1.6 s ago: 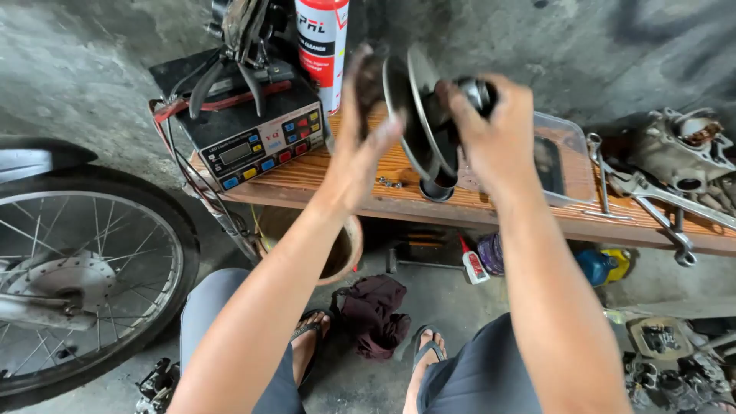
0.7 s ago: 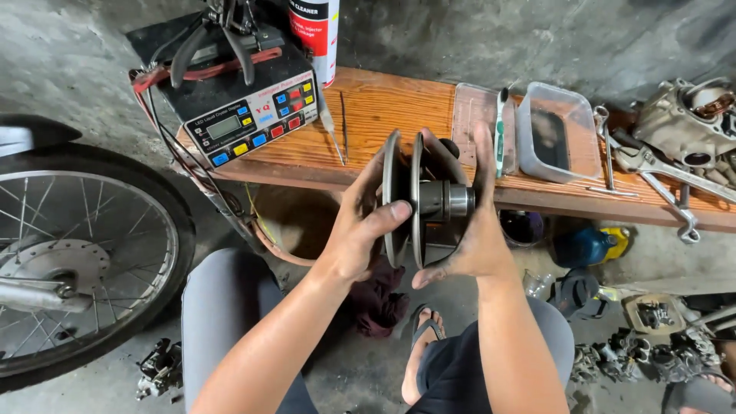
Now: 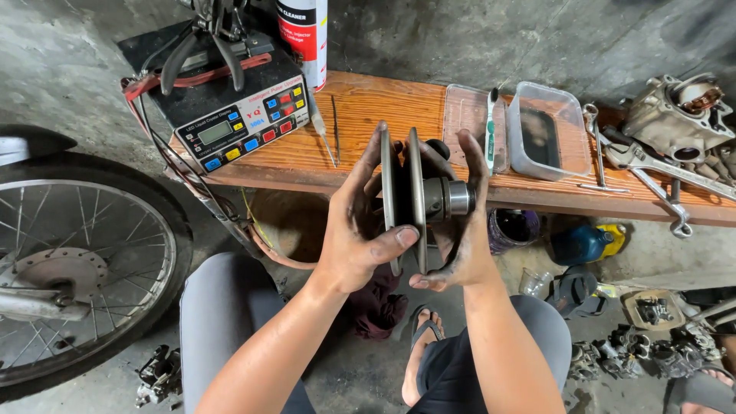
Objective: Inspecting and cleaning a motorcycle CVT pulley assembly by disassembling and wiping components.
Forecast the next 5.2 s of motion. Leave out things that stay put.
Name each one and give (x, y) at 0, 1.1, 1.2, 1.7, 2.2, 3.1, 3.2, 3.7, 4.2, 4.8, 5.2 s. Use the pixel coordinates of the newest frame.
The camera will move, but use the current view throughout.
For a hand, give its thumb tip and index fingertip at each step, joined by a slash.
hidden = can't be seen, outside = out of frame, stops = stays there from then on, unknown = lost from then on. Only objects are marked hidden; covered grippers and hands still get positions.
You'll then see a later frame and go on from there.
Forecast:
metal CVT pulley assembly: (412, 199) (303, 177) (308, 179) (328, 182) (341, 185) (363, 194) (365, 197) (372, 207) stops
left hand: (414, 242)/(385, 131) (287, 177)/(284, 127) (294, 176)/(278, 120) (321, 181)/(295, 130) (342, 177)/(308, 127) (367, 192)/(339, 137) (369, 191)/(344, 139) (379, 195)/(354, 159) (384, 188)/(360, 155) (382, 190)/(354, 157) (379, 182)/(357, 154)
right hand: (412, 292)/(466, 133) (392, 168)/(390, 163) (390, 170)/(388, 162) (391, 170)/(382, 157) (418, 171)/(413, 164) (405, 194)/(405, 181) (404, 200)/(403, 188) (410, 210)/(406, 215) (414, 209)/(409, 215) (398, 211)/(410, 206) (406, 219)/(417, 209)

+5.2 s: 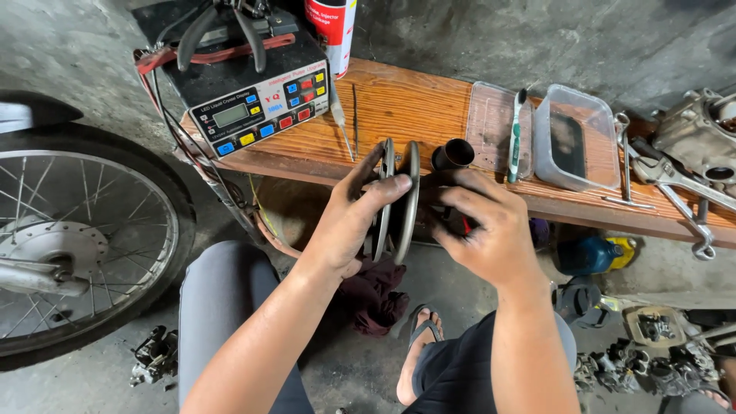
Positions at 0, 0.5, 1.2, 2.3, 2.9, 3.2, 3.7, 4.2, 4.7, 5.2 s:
metal CVT pulley assembly: (398, 201) (401, 199) (403, 202) (404, 206) (407, 205) (408, 206) (404, 202) (415, 199) (409, 206) (366, 181)
left hand: (413, 179)/(382, 145) (418, 180)/(384, 145) (417, 181)/(377, 147) (412, 188)/(379, 152) (416, 190)/(379, 148) (419, 196)/(381, 151) (404, 190)/(379, 144) (419, 253)/(395, 123) (395, 247)/(395, 136) (349, 220)/(351, 113)
right hand: (432, 218)/(445, 210) (417, 213)/(430, 206) (422, 222)/(428, 200) (403, 230)/(417, 198) (419, 210)/(416, 192) (428, 215)/(417, 190) (444, 199)/(427, 174) (442, 206)/(438, 197) (419, 242)/(429, 192) (441, 183)/(457, 136)

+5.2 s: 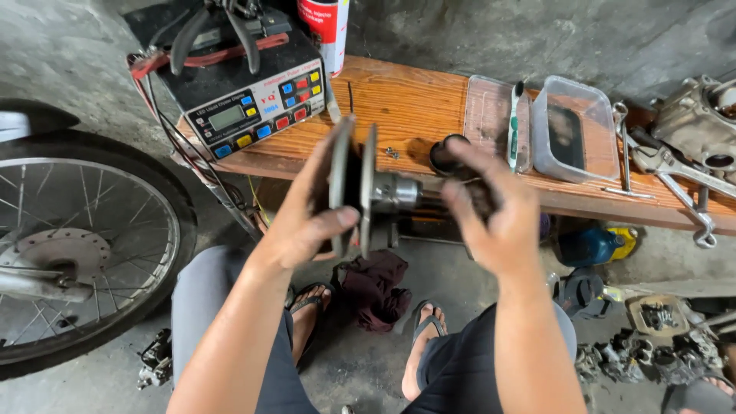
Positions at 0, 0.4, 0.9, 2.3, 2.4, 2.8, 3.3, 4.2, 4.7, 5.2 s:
metal CVT pulley assembly: (366, 190) (320, 167) (340, 175) (389, 203) (389, 203) (391, 203) (392, 204) stops
left hand: (350, 228)/(350, 124) (318, 193)/(295, 102) (346, 211)/(312, 115) (397, 236)/(373, 142) (399, 234)/(373, 142) (397, 227)/(372, 146) (396, 226)/(374, 146) (400, 232)/(374, 144) (394, 238)/(373, 144) (389, 222)/(371, 150)
right hand: (440, 190)/(454, 143) (403, 168)/(401, 155) (402, 164)/(398, 159) (439, 229)/(438, 218) (440, 225)/(434, 207) (439, 227)/(439, 213) (434, 230)/(438, 209) (434, 231)/(443, 203) (418, 224)/(426, 203) (413, 236)/(419, 194)

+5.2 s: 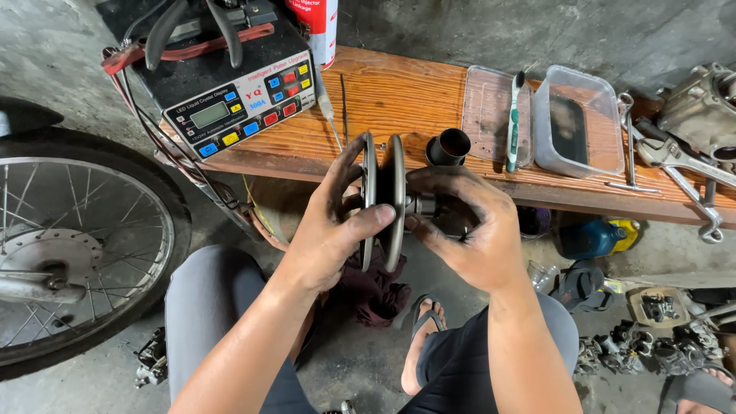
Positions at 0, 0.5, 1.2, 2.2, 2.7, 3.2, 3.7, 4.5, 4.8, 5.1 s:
left hand: (384, 216)/(365, 139) (376, 208)/(363, 141) (390, 219)/(358, 137) (386, 213)/(367, 144) (387, 213)/(373, 149) (383, 212)/(369, 143) (394, 228)/(373, 146) (406, 240)/(366, 141) (405, 235)/(370, 138) (382, 223)/(366, 135)
right hand: (410, 231)/(417, 187) (398, 227)/(410, 182) (409, 210)/(406, 177) (414, 212)/(418, 194) (397, 298)/(450, 135) (382, 292)/(457, 144) (382, 286)/(445, 150) (427, 209)/(418, 183) (429, 207)/(418, 186) (427, 218)/(415, 158)

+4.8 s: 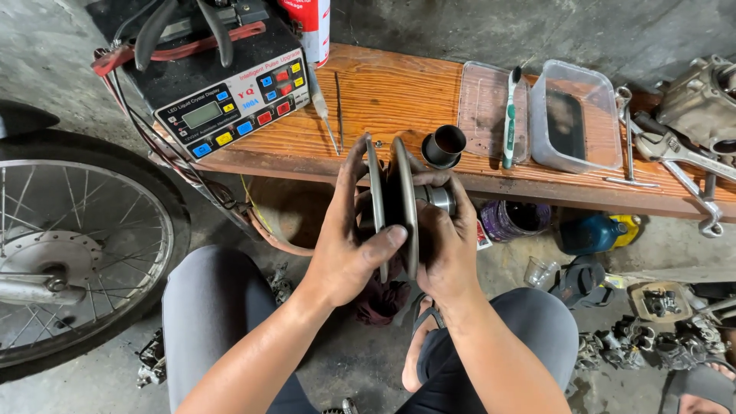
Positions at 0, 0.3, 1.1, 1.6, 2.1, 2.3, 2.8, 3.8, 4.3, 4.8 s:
metal CVT pulley assembly: (398, 208) (387, 200) (392, 208) (389, 219) (408, 206) (400, 205) (343, 184) (325, 175) (352, 175) (358, 173)
left hand: (400, 237)/(365, 140) (377, 226)/(360, 137) (388, 262)/(361, 136) (399, 296)/(363, 146) (406, 300)/(392, 147) (386, 271)/(374, 135) (346, 233)/(315, 115) (333, 232)/(287, 109) (360, 231)/(320, 111) (368, 227)/(328, 109)
right hand: (425, 209)/(413, 188) (422, 221)/(409, 159) (389, 300)/(413, 138) (447, 193)/(413, 189) (437, 196)/(422, 174) (421, 201)/(418, 195) (435, 151)/(417, 129) (379, 151)/(372, 143) (416, 135)/(413, 135) (397, 158)/(393, 146)

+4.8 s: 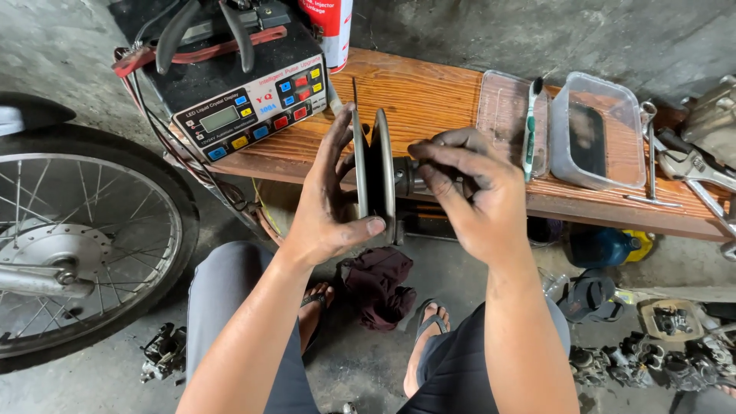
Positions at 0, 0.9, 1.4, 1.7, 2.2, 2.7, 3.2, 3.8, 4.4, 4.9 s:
metal CVT pulley assembly: (377, 177) (384, 174) (385, 173) (389, 174) (387, 175) (386, 174) (379, 169) (391, 166) (408, 161) (410, 167)
black flanged metal sleeve: (467, 149) (467, 149) (467, 149) (467, 149) (467, 149) (467, 149) (467, 149) (469, 153) (488, 164) (467, 175)
left hand: (386, 232)/(349, 112) (395, 220)/(356, 105) (398, 219)/(355, 106) (404, 227)/(363, 112) (396, 222)/(360, 108) (399, 220)/(361, 105) (377, 209)/(351, 106) (365, 201)/(369, 119) (375, 169)/(396, 135) (383, 178)/(410, 137)
right hand: (418, 164)/(415, 152) (405, 166)/(410, 164) (409, 167)/(409, 168) (414, 180)/(421, 187) (425, 177)/(425, 184) (418, 178)/(427, 183) (447, 173)/(454, 111) (462, 174)/(467, 129) (474, 199)/(509, 139) (453, 203)/(478, 158)

